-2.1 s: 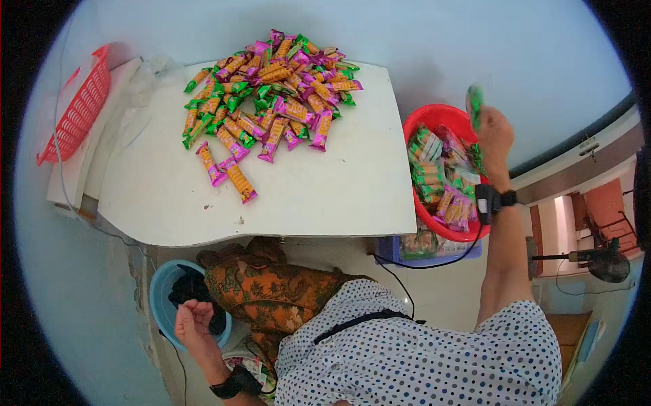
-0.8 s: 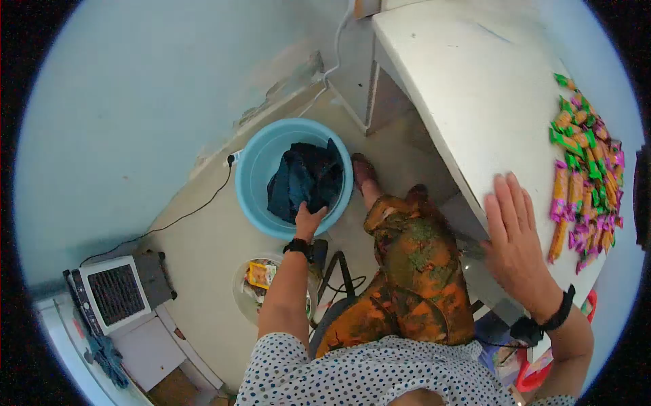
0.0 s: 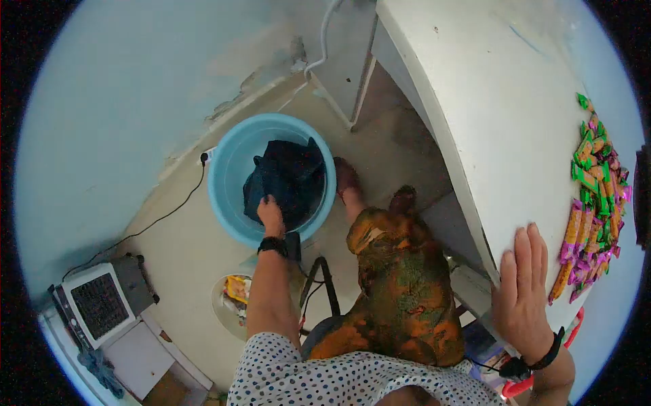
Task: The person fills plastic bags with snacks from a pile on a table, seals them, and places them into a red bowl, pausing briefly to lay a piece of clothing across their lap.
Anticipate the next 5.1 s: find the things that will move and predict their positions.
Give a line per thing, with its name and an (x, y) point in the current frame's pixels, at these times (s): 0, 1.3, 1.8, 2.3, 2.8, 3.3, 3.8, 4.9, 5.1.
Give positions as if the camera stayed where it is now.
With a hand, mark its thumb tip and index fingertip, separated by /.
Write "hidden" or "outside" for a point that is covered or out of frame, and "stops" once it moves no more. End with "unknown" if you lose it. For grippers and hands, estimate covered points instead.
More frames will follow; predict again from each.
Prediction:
dark teal garment: (285, 183) hidden hidden (386, 396) (409, 330) (422, 317) (461, 338) stops
clear zip bag: hidden hidden hidden hidden hidden hidden hidden (615, 130) (619, 246)
right hand: (503, 278)/(506, 259) (273, 357)/(223, 333) (502, 209)/(482, 136) (537, 363)/(546, 349) (482, 391)/(491, 372) (568, 370)/(586, 350) (610, 267)/(600, 252) (588, 256)/(582, 232) (608, 256)/(599, 228)

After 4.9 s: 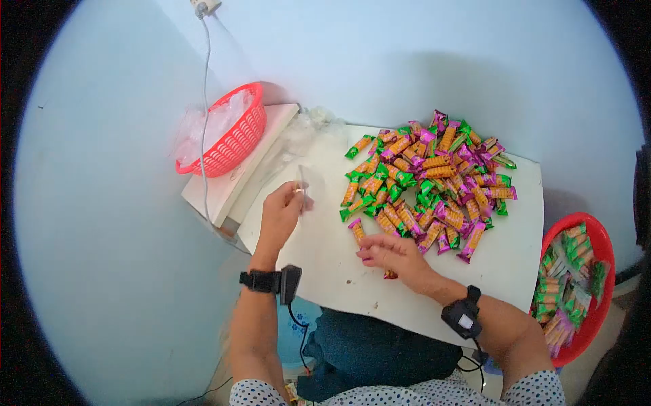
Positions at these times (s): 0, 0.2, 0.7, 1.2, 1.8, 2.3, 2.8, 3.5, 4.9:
clear zip bag: (308, 186) (333, 238) (358, 274) (327, 280) (292, 263) (314, 261) (325, 259) (327, 254) (320, 251)
pink-wrapped snack: (390, 273) (390, 273) (390, 273) (390, 273) (390, 273) (390, 273) (390, 273) (390, 273) (374, 259)
left hand: (301, 196)/(306, 189) (310, 242)/(319, 225) (317, 277)/(326, 275) (287, 282)/(293, 278) (314, 284)/(313, 275) (333, 280)/(330, 273) (346, 285)/(333, 271) (331, 276)/(329, 269) (339, 267)/(338, 269)
right hand: (371, 251)/(362, 243) (387, 231)/(372, 225) (398, 226)/(387, 236) (374, 268)/(372, 264) (368, 277)/(364, 267) (366, 294)/(349, 281) (368, 295)/(360, 288) (382, 279)/(367, 271) (392, 268)/(393, 261)

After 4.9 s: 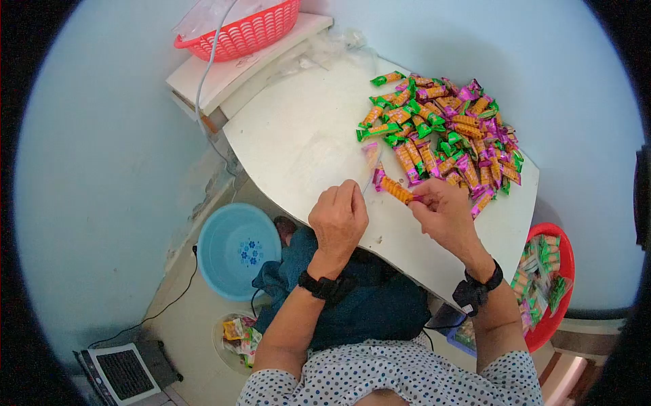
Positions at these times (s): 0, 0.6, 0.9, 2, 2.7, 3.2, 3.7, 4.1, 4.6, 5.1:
pink-wrapped snack: (396, 189) (388, 191) (374, 190) (327, 187) (341, 183) (336, 180) (327, 184) stops
pink-wrapped snack: (374, 161) (374, 161) (374, 161) (375, 160) (423, 156) (361, 178) (343, 176) stops
pink-wrapped snack: (407, 163) (407, 163) (407, 163) (407, 163) (407, 163) (407, 163) (407, 163) (397, 168) (420, 166) (391, 188)
right hand: (415, 203)/(416, 196) (412, 199)/(408, 190) (393, 195)/(387, 190) (379, 183)/(391, 181) (446, 168)/(449, 173) (381, 189)/(379, 190) (369, 188)/(365, 184) (398, 178)/(412, 178) (434, 185)/(440, 180) (407, 194)/(411, 191)

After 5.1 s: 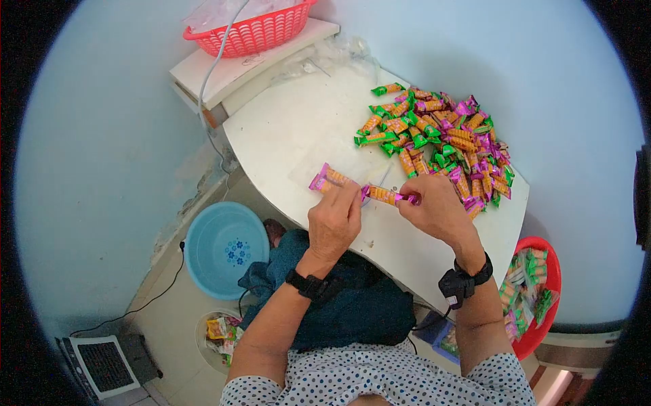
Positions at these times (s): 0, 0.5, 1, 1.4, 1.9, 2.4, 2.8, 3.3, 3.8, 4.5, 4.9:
pink-wrapped snack: (341, 180) (341, 177) (338, 178) (337, 181) (336, 180) (327, 175) (325, 175) (323, 174) (321, 173) (323, 173) (333, 174)
pink-wrapped snack: (386, 195) (363, 177) (364, 169) (372, 167) (373, 168) (365, 169) (366, 169) (363, 167) (360, 166) (351, 159) (368, 164)
pink-wrapped snack: (421, 165) (421, 165) (421, 165) (421, 165) (421, 165) (421, 165) (421, 165) (396, 182) (388, 199) (367, 166) (368, 168)
green-wrapped snack: (407, 163) (407, 163) (407, 163) (407, 163) (408, 160) (409, 174) (422, 163) (410, 166) stops
left hand: (357, 194)/(356, 187) (360, 199)/(361, 193) (367, 201)/(367, 197) (363, 202)/(365, 196) (361, 201)/(362, 197) (357, 196)/(358, 190) (357, 196)/(357, 188) (358, 199)/(358, 194) (357, 198)/(357, 192) (364, 200)/(364, 193) (365, 207)/(367, 201)
right hand: (402, 200)/(405, 198) (382, 185)/(389, 161) (372, 186)/(378, 159) (377, 186)/(378, 159) (416, 181)/(418, 175) (431, 187)/(431, 181) (438, 173)/(441, 167) (405, 193)/(415, 190) (404, 204)/(413, 199) (381, 180)/(385, 175) (386, 182)/(393, 183)

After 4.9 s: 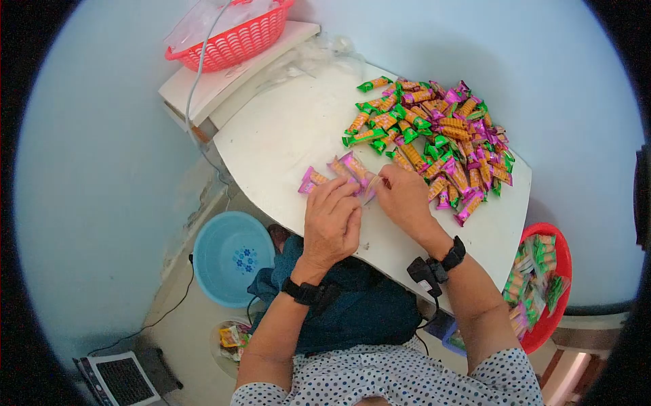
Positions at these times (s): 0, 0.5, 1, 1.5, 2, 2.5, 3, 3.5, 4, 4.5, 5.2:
left hand: (356, 209)/(357, 203) (356, 211)/(357, 206) (357, 213)/(362, 182) (350, 210)/(360, 180) (346, 206)/(348, 173) (336, 204)/(346, 189) (331, 209)/(335, 189) (334, 208)/(340, 196) (323, 208)/(322, 175) (318, 202)/(314, 165) (318, 203)/(321, 185)
right hand: (377, 181)/(385, 181) (378, 182)/(380, 179) (382, 187)/(376, 180) (376, 183)/(370, 172) (372, 181)/(370, 174) (371, 185)/(369, 171) (372, 180)/(372, 164) (373, 187)/(372, 178) (374, 190)/(371, 185) stops

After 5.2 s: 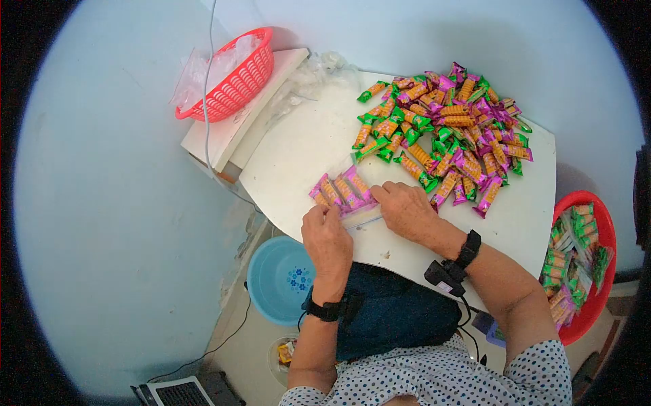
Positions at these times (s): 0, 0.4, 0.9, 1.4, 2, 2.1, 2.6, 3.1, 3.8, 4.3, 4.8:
clear zip bag: (345, 194) (349, 193) (347, 190) (345, 186) (342, 184) (342, 183) (351, 197) (346, 206) (353, 221) (348, 226) (346, 224)
pink-wrapped snack: (320, 199) (317, 193) (316, 194) (317, 198) (316, 199) (317, 198) (330, 212) (326, 218) (336, 233) (333, 237) (327, 237)
pink-wrapped snack: (332, 193) (328, 182) (326, 182) (324, 184) (324, 186) (324, 185) (335, 201) (329, 206) (337, 220) (333, 224) (329, 223)
pink-wrapped snack: (346, 191) hidden hidden hidden (335, 179) (335, 177) (345, 190) (338, 195) (344, 210) (340, 215) (339, 217)
pink-wrapped snack: (359, 185) (360, 185) (355, 178) (351, 174) (348, 173) (348, 171) (353, 180) (344, 185) (348, 199) (345, 205) (345, 208)
pink-wrapped snack: (445, 189) (445, 189) (445, 189) (445, 189) (445, 189) (445, 189) (445, 189) (437, 199) (442, 226) (406, 232) (360, 228)
left hand: (335, 222)/(335, 205) (353, 217)/(355, 190) (361, 207)/(365, 183) (365, 199)/(366, 181) (359, 197)/(359, 178) (360, 198)/(360, 178) (354, 229)/(355, 216) (364, 238)/(363, 229) (377, 255)/(376, 248) stops
right hand: (386, 204)/(381, 196) (386, 203)/(381, 197) (387, 202)/(383, 194) (387, 202)/(383, 194) (385, 204)/(382, 192) (386, 202)/(384, 190) (390, 191)/(393, 187) (434, 202)/(425, 189) (451, 236)/(451, 223) (419, 246)/(418, 235) (381, 232)/(382, 235)

